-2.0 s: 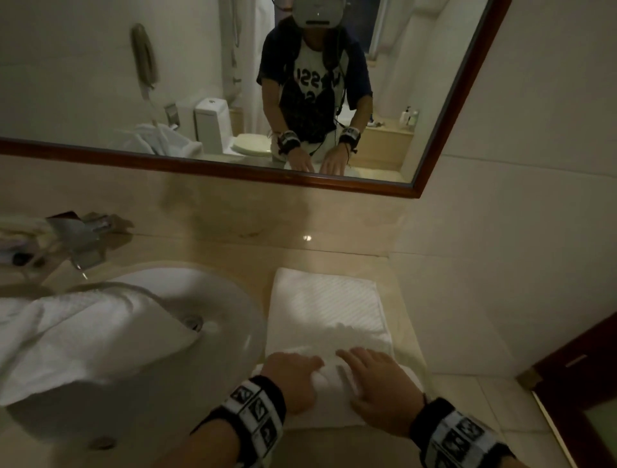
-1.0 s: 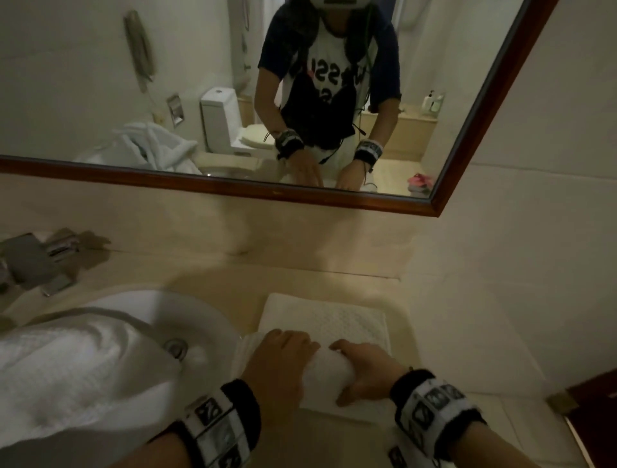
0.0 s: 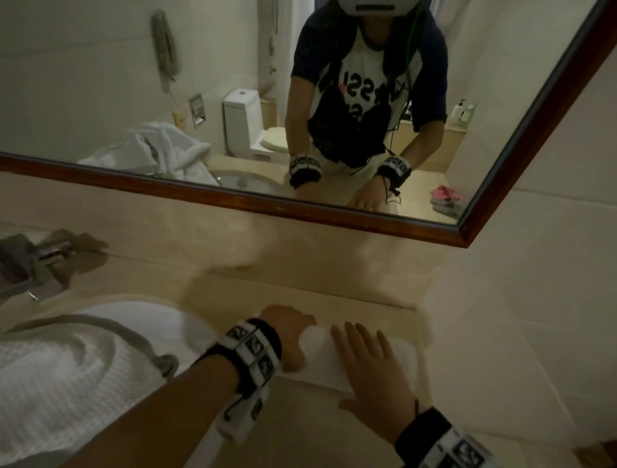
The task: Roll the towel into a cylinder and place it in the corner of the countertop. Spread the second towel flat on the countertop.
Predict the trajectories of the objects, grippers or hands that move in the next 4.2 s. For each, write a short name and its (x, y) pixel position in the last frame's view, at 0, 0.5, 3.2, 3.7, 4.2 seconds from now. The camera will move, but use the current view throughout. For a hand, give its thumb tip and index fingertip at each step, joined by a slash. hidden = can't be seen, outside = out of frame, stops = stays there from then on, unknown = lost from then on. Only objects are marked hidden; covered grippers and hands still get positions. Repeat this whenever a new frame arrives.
white towel: (330, 357) (327, 360) outside outside outside
white textured towel: (66, 386) (66, 386) hidden hidden outside
left hand: (302, 368)/(306, 346) (313, 422)/(305, 324) outside outside outside
right hand: (336, 402)/(333, 323) (347, 390)/(336, 317) outside outside outside

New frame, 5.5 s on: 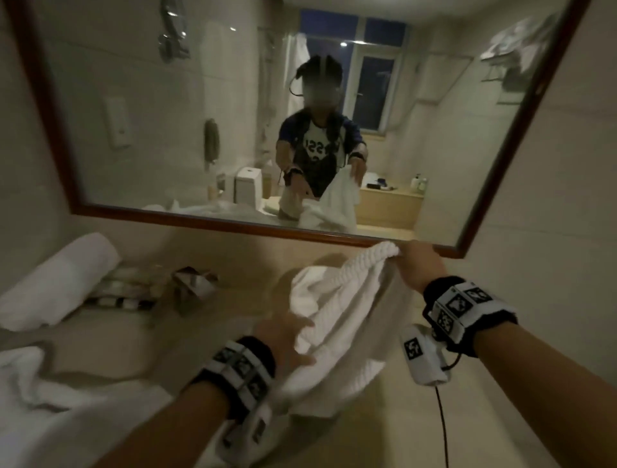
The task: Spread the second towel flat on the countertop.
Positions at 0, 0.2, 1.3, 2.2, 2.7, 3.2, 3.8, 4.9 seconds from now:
white textured towel: (337, 328) (404, 344) (394, 361) (413, 409) (408, 406) (411, 418) (411, 413) (395, 356)
left hand: (316, 351)/(315, 320) (396, 410)/(391, 365) (395, 395)/(396, 371) (377, 417)/(376, 397) (376, 464)/(390, 427) outside/(392, 459) (374, 413)/(386, 395) (402, 370)/(372, 345)
right hand: (394, 253)/(390, 255) (461, 299)/(451, 302) (430, 341)/(418, 324) outside/(433, 434) outside/(417, 444) outside/(439, 447) (460, 386)/(443, 373) (415, 390)/(410, 346)

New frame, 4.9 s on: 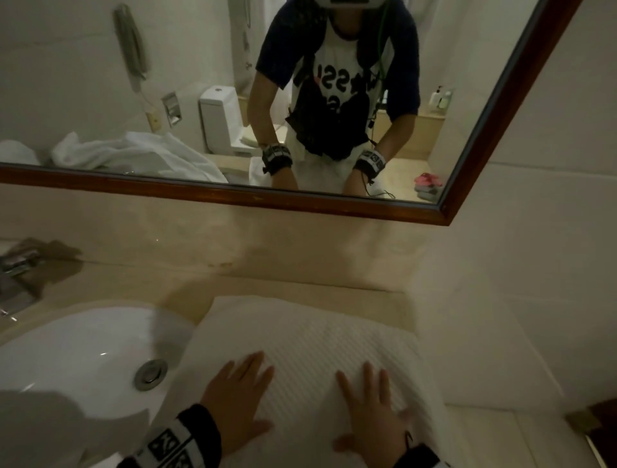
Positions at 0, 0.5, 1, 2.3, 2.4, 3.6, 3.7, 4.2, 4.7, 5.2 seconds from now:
white textured towel: (307, 386) (297, 372) (285, 362) (311, 354) (330, 354) (327, 351) (326, 350) (318, 366) (315, 392) (307, 451)
left hand: (292, 432)/(279, 360) (282, 388)/(241, 396) (206, 339)/(180, 310) (301, 325)/(290, 262) (341, 331)/(319, 268) (282, 327)/(285, 301) (276, 325)/(282, 299) (265, 355)/(257, 307) (256, 367)/(255, 315) (240, 467)/(225, 411)
right hand: (328, 442)/(340, 362) (318, 387)/(314, 330) (309, 391)/(311, 330) (309, 347)/(318, 309) (338, 325)/(352, 302) (374, 338)/(370, 304) (386, 337)/(377, 308) (353, 360)/(359, 318) (380, 383)/(366, 353) outside

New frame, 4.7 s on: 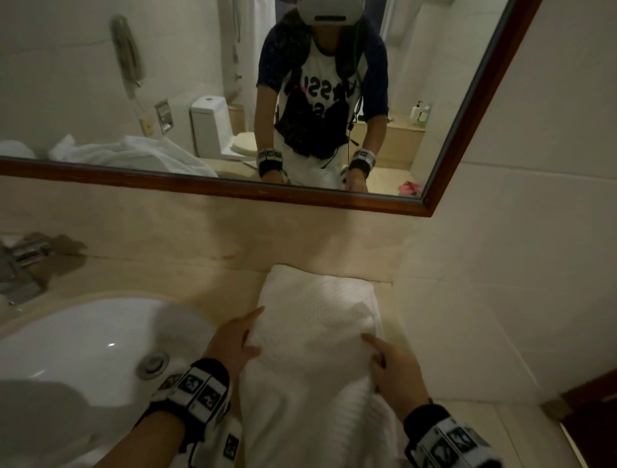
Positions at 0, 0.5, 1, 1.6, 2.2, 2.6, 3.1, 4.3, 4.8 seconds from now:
white textured towel: (316, 367) (312, 415) (319, 438) (300, 462) outside outside outside outside outside
left hand: (262, 347)/(259, 300) (252, 430)/(234, 386) (272, 453)/(239, 467) (215, 462)/(198, 451) outside outside outside outside outside
right hand: (374, 356)/(361, 332) (319, 464)/(299, 438) outside outside outside outside outside outside outside

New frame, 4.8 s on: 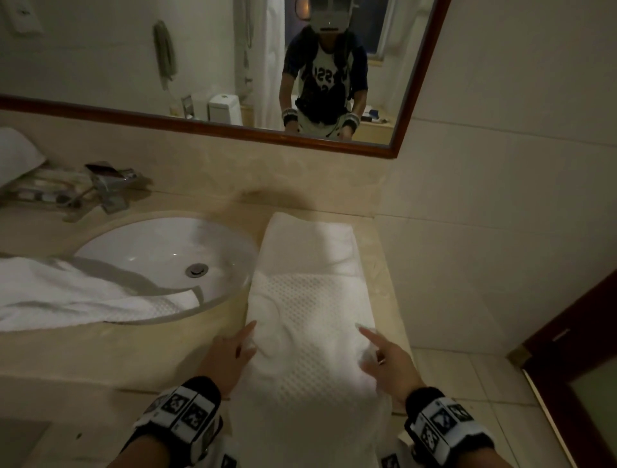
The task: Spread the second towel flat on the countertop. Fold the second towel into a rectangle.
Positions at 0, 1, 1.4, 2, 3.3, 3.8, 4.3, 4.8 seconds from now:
white textured towel: (308, 340) (316, 274) (318, 257) (324, 311) (331, 299) stops
left hand: (256, 348)/(252, 316) (284, 317)/(284, 267) (296, 263)/(293, 229) (304, 334)/(305, 304) (292, 335)/(297, 305) (311, 402)/(314, 350) (277, 403)/(298, 358) (277, 378)/(307, 351)
right hand: (359, 358)/(353, 324) (328, 308)/(335, 274) (330, 256)/(335, 230) (343, 338)/(334, 305) (371, 351)/(354, 314) (389, 371)/(365, 340) (382, 371)/(366, 340) (379, 368)/(354, 335)

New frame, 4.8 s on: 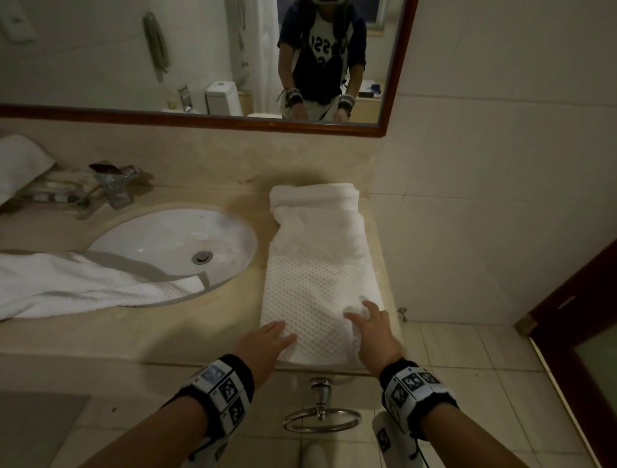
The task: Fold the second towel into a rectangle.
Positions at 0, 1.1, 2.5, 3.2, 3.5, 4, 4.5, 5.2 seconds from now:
white textured towel: (318, 280) (316, 284) (314, 284) (316, 283) (315, 280) (316, 267) (317, 264) (320, 254)
left hand: (272, 348)/(299, 324) (249, 409)/(283, 376) (246, 415)/(282, 378) (269, 345)/(277, 324) (270, 340)/(273, 331) (287, 317)/(286, 296) (305, 316)/(306, 304) (307, 305)/(314, 280)
right hand: (364, 336)/(342, 308) (374, 346)/(363, 338) (375, 343)/(370, 342) (354, 329)/(350, 316) (339, 389)/(343, 369) (341, 368)/(325, 322) (331, 343)/(324, 317) (343, 331)/(331, 293)

